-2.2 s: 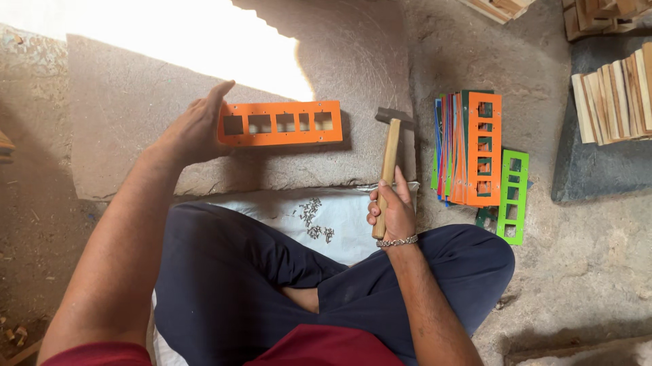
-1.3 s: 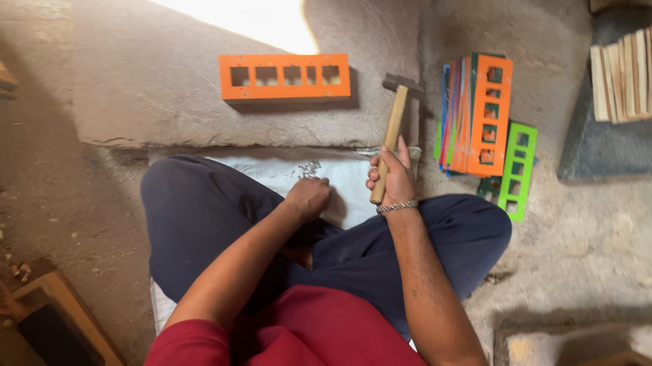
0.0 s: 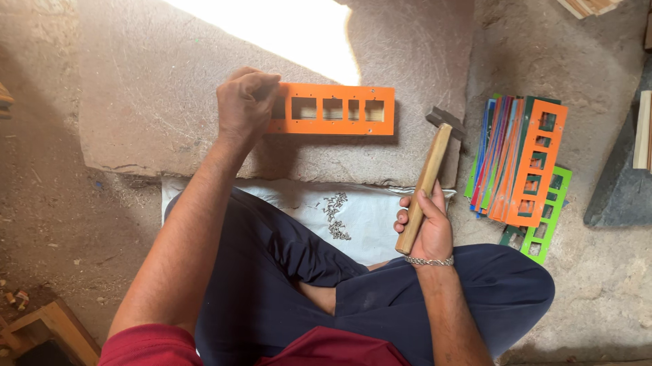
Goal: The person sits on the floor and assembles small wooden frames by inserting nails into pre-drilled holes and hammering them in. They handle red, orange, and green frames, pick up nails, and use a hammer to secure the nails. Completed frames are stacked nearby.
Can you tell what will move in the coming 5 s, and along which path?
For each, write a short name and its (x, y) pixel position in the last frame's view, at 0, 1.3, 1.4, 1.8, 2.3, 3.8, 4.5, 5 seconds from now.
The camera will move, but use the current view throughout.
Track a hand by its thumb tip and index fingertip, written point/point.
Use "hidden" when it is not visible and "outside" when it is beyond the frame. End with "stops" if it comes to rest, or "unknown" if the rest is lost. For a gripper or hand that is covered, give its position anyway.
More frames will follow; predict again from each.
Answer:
hammer with wooden handle: (430, 173) (335, 118) (330, 122) (327, 121) (336, 123) (374, 134) (419, 177) (413, 178)
wooden frame with orange faceplate: (326, 110) (327, 110) (325, 110) (325, 110) (325, 111) (322, 111) (314, 115) (313, 117)
left hand: (277, 82)/(278, 84) (289, 85)/(268, 47) (289, 86)/(264, 45) (289, 86)/(257, 43) (285, 85)/(251, 43) (274, 86)/(261, 62) (324, 177)/(321, 126) (313, 114)/(317, 92)
right hand: (423, 192)/(427, 169) (343, 179)/(353, 139) (340, 179)/(346, 138) (339, 175)/(344, 134) (343, 177)/(354, 134) (365, 190)/(384, 152) (399, 198)/(429, 172) (394, 196)/(423, 168)

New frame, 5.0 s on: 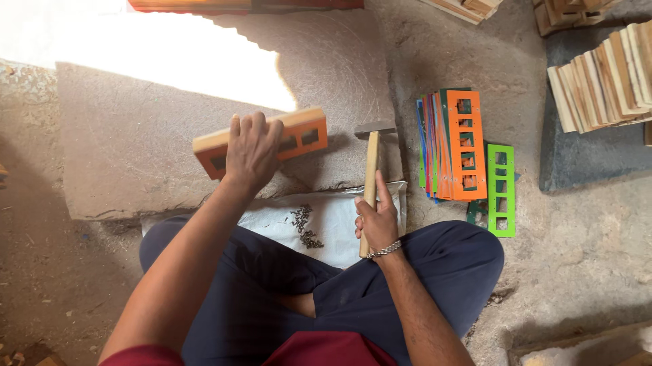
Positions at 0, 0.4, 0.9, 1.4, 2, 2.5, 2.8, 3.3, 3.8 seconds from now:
hammer with wooden handle: (371, 181) (345, 152) (362, 161) (356, 179) (353, 180) (353, 181) (353, 182) (356, 185) (360, 188)
left hand: (270, 143)/(269, 124) (282, 158)/(274, 133) (283, 157)/(270, 110) (290, 167)/(274, 111) (317, 240)/(313, 228) (316, 238)/(309, 231) (312, 231)/(307, 223) (286, 118)/(284, 115) (294, 122)/(294, 121)
right hand: (357, 200)/(378, 171) (352, 206)/(357, 169) (355, 201)/(371, 167) (346, 198)/(363, 170) (344, 193)/(358, 175) (344, 193)/(358, 175) (344, 197)/(359, 175) (346, 199)/(360, 177) (355, 203)/(362, 182)

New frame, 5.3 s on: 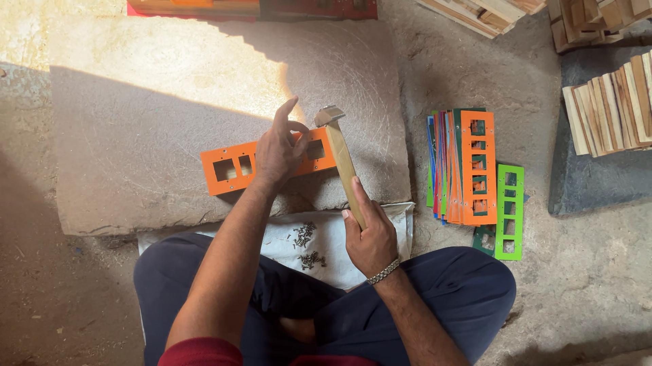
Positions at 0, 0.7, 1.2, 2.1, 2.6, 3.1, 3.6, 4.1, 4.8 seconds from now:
hammer with wooden handle: (344, 168) (346, 172) (420, 161) (344, 163) (370, 198) (365, 194) (374, 195) (379, 199) (318, 191)
left hand: (307, 136)/(291, 98) (304, 138)/(281, 96) (296, 134)/(286, 106) (297, 133)/(289, 107) (337, 200)/(323, 197) (311, 249)/(312, 242) (282, 186)/(281, 185) (228, 141)/(232, 136) (244, 148)/(245, 147)
right hand: (345, 212)/(356, 175) (346, 214)/(358, 178) (376, 195)/(383, 179) (345, 204)/(354, 167) (361, 213)/(374, 187) (356, 210)/(371, 186) (366, 212)/(376, 186) (371, 218)/(380, 189) (324, 242)/(334, 198)

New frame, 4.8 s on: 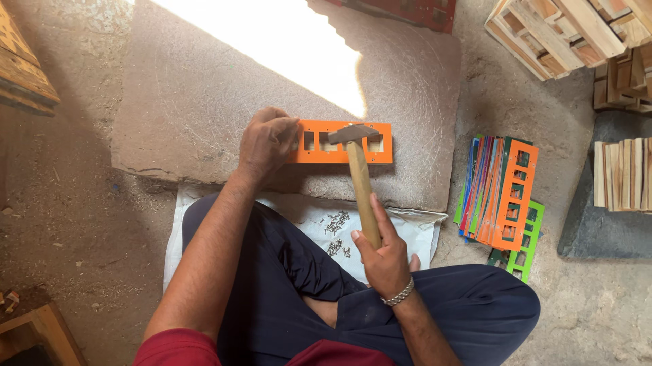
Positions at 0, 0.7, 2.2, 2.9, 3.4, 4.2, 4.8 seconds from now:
hammer with wooden handle: (361, 183) (333, 159) (365, 129) (362, 154) (400, 182) (406, 165) (387, 162)
wooden frame with orange faceplate: (330, 142) (330, 142) (327, 141) (329, 143) (326, 140) outside outside
left hand: (296, 126)/(297, 125) (293, 124)/(282, 91) (279, 129)/(269, 96) (281, 123)/(268, 93) (316, 157)/(326, 106) outside unknown
right hand: (356, 234)/(375, 194) (336, 206)/(344, 167) (348, 189)/(371, 163) (354, 203)/(374, 168) (385, 195)/(410, 175) (388, 180)/(392, 153) (380, 169)/(368, 165)

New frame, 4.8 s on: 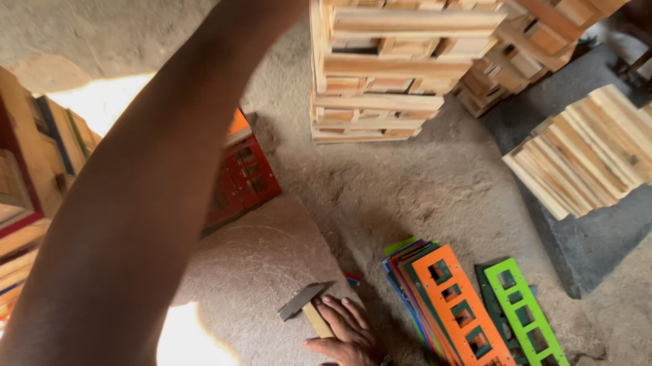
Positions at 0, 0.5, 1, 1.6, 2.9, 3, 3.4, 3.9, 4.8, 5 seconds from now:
hammer with wooden handle: (324, 331) (335, 340) (330, 339) outside outside outside outside outside outside outside
plain wooden box frame: hidden (439, 36) outside outside outside outside outside outside outside outside
right hand: (316, 363)/(311, 343) (317, 339)/(303, 318) (325, 324)/(327, 290) (342, 362)/(347, 325) outside outside outside outside outside/(357, 334) (422, 310)/(435, 289)

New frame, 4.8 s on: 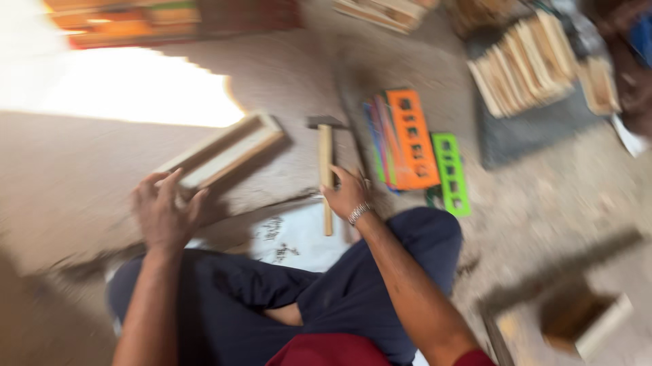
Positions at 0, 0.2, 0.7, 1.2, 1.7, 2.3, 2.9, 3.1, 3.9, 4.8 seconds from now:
orange faceplate with cutouts: (413, 138) (413, 138) (415, 133) (229, 149) (223, 158) (217, 155) (221, 153) (222, 153) (216, 152) (216, 152)
left hand: (204, 192)/(179, 169) (199, 196)/(196, 192) (192, 201)/(190, 194) (155, 177)/(146, 164) (172, 177)/(167, 167) (189, 195)/(162, 142) (195, 188)/(178, 184) (196, 187)/(183, 187) (269, 235)/(267, 226) (236, 147)/(242, 142)
right hand: (321, 182)/(332, 158) (383, 152)/(395, 144) (407, 157)/(419, 142) (271, 170)/(263, 151) (274, 178)/(283, 132) (289, 172)/(261, 118) (275, 175)/(293, 111) (274, 175)/(291, 114) (313, 219)/(338, 190) (305, 211)/(323, 191)

